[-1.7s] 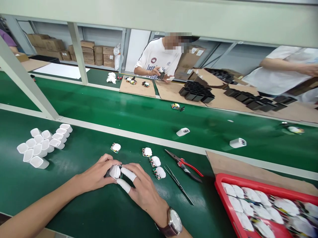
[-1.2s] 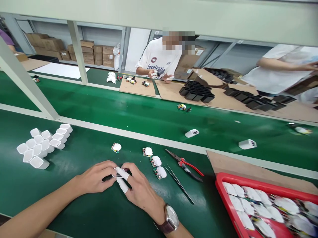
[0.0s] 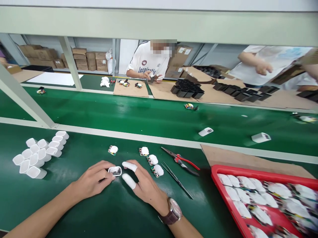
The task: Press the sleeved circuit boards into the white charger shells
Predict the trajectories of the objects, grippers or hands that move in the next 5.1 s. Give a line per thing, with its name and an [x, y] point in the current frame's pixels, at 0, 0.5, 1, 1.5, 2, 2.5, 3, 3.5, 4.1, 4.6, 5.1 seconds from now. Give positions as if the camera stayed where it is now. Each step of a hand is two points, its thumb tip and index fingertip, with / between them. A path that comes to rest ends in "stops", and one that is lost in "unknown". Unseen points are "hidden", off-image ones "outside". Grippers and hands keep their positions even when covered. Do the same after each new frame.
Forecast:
white charger shell: [115, 171] [94, 120] [188, 130] stops
white charger shell: [62, 135] [62, 135] [66, 132] [111, 168] [109, 171] [113, 172] [116, 176] [117, 175] [122, 172] [90, 116] [113, 121]
white charger shell: [59, 140] [59, 140] [59, 140] [59, 140] [59, 140] [59, 140] [59, 140] [59, 140] [59, 140] [68, 143] [81, 146]
white-sleeved circuit board: [113, 150] [113, 150] [123, 159] [123, 162] [117, 169] [116, 172] hidden hidden hidden hidden hidden
white-sleeved circuit board: [144, 151] [144, 151] [144, 151] [144, 151] [144, 151] [144, 151] [144, 151] [144, 151] [144, 151] [144, 151] [133, 153]
left hand: [112, 176]/[113, 180] [98, 125]/[97, 126] [72, 133]/[70, 132] [113, 176]/[114, 154] [111, 173]/[114, 156] [113, 178]/[115, 161] [112, 179]/[115, 161] [114, 179]/[115, 164] [115, 169]/[117, 172] [94, 118]/[91, 114] unknown
right hand: [125, 174]/[121, 164] [117, 161]/[115, 149] [128, 164]/[124, 156] [129, 166]/[123, 160] [126, 176]/[117, 172] [117, 182]/[114, 173] [120, 179]/[114, 176] [120, 181]/[117, 169] [132, 171]/[123, 160] [132, 169]/[124, 160] [133, 159]/[136, 159]

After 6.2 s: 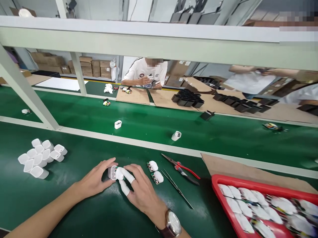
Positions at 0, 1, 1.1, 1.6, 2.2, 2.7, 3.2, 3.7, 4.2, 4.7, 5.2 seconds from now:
white charger shell: [112, 173] [115, 176] [116, 176] [118, 177] [97, 121] [190, 138] stops
white charger shell: [60, 149] [60, 149] [60, 149] [60, 149] [75, 151] [89, 153] [114, 172] [111, 170] [114, 171] [118, 169] [122, 143]
white-sleeved circuit board: [153, 166] [153, 166] [153, 166] [153, 166] [153, 166] [129, 167] [127, 172] [120, 175] [118, 177] hidden hidden
left hand: [112, 179]/[114, 158] [113, 185]/[117, 167] [111, 184]/[116, 175] [113, 184]/[117, 186] [95, 126]/[93, 122] [87, 154]/[93, 144] [112, 178]/[116, 157] [113, 179]/[118, 159] [115, 184]/[119, 163] [116, 180]/[119, 181] [113, 145]/[111, 148]
right hand: [126, 179]/[121, 171] [120, 186]/[116, 177] [122, 184]/[116, 175] [129, 175]/[124, 166] [135, 172]/[130, 163] [132, 173]/[131, 170] [132, 176]/[126, 169] [129, 181]/[121, 171] [121, 186]/[117, 178] [124, 180]/[118, 175] [134, 173]/[129, 165]

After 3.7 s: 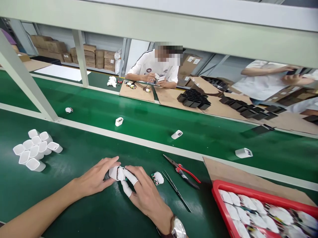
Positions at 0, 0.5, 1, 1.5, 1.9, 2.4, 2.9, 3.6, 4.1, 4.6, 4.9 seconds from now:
white charger shell: [114, 173] [118, 174] [123, 173] [128, 144] [139, 127] stops
white charger shell: [55, 147] [55, 147] [55, 147] [55, 147] [55, 147] [55, 147] [55, 147] [64, 145] [69, 144] [108, 163] [110, 168]
white-sleeved circuit board: [158, 178] [158, 178] [158, 178] [158, 178] [148, 174] [135, 169] [140, 167] [118, 169] [120, 166] [121, 169] [119, 172]
white-sleeved circuit board: [69, 110] [69, 110] [69, 110] [69, 110] [69, 110] [105, 120] [120, 161] [141, 166] stops
left hand: [112, 177]/[119, 157] [114, 182]/[120, 161] [115, 179]/[118, 179] [114, 142]/[112, 144] [100, 119]/[98, 115] [101, 124]/[103, 117] [115, 155]/[124, 150] [65, 145]/[69, 145] [70, 150]/[79, 139] [107, 169]/[111, 152] [108, 172]/[112, 154]
right hand: [129, 181]/[122, 171] [121, 185]/[117, 177] [124, 179]/[118, 174] [135, 174]/[131, 164] [154, 175]/[157, 165] [137, 175]/[134, 168] [145, 174]/[139, 161] [123, 175]/[116, 166] [126, 176]/[118, 169] [126, 173]/[122, 164] [125, 179]/[122, 168]

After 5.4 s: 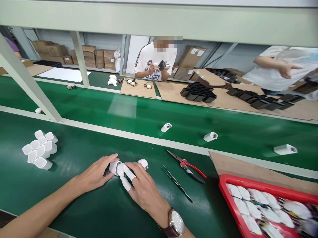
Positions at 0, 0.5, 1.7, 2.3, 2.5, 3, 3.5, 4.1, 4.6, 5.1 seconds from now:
white charger shell: [114, 167] [116, 168] [115, 170] [118, 168] [120, 155] [153, 123] stops
white-sleeved circuit board: [38, 110] [38, 110] [38, 110] [38, 110] [38, 110] [84, 136] [110, 151] [113, 160] [111, 161] [119, 166]
left hand: [113, 171]/[118, 155] [115, 173]/[120, 160] [111, 177]/[118, 170] [112, 174]/[114, 179] [114, 155]/[115, 157] [95, 117]/[93, 111] [108, 154]/[114, 142] [39, 140]/[48, 136] unknown
right hand: [127, 176]/[122, 170] [131, 179]/[127, 183] [120, 176]/[115, 170] [140, 165]/[140, 153] [143, 162]/[145, 158] [131, 169]/[130, 161] [135, 163]/[134, 160] [137, 162]/[136, 158] [115, 170]/[119, 165] [116, 182]/[119, 165]

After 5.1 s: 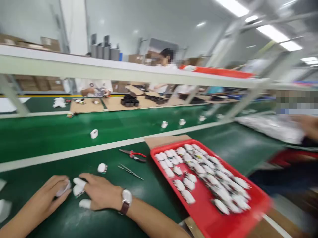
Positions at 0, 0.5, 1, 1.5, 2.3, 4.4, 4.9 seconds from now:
white charger shell: [63, 188] [53, 188] [48, 194] [50, 195] [56, 190] [58, 141] [58, 141]
white charger shell: hidden outside outside outside outside outside [47, 197]
white-sleeved circuit board: [102, 168] [102, 168] [102, 168] [102, 168] [102, 168] [90, 175] [86, 182]
left hand: [71, 189]/[71, 184] [66, 200]/[69, 176] [67, 202]/[72, 178] [69, 202]/[74, 178] [70, 204]/[73, 182] outside [43, 207]/[46, 208]
right hand: [77, 209]/[77, 188] [86, 194]/[81, 187] [82, 193]/[75, 186] [84, 193]/[80, 197] [77, 198]/[70, 197] [92, 178]/[88, 175] [88, 186]/[83, 174]

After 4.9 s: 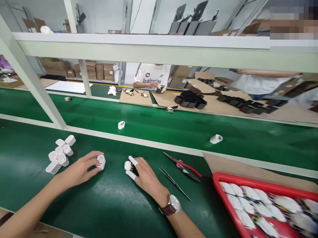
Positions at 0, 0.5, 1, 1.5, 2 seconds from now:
white charger shell: [101, 161] [117, 166] [118, 168] [119, 171] [122, 169]
white-sleeved circuit board: [128, 166] [127, 174] [124, 168] [121, 169] hidden
left hand: [99, 167]/[99, 168] [116, 174]/[118, 155] [117, 172]/[121, 155] [118, 175]/[123, 159] [118, 176]/[123, 174]
right hand: [129, 170]/[127, 158] [136, 177]/[125, 171] [132, 176]/[124, 170] [129, 176]/[123, 171] [125, 174]/[120, 169]

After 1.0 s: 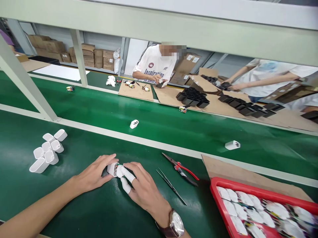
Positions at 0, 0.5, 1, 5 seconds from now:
white charger shell: [113, 169] [114, 173] [117, 171] [156, 128]
left hand: [111, 173]/[117, 155] [112, 177]/[119, 159] [112, 178]/[117, 177] unknown
right hand: [127, 179]/[120, 173] [124, 180]/[118, 174] [120, 177]/[115, 171] outside/[252, 219]

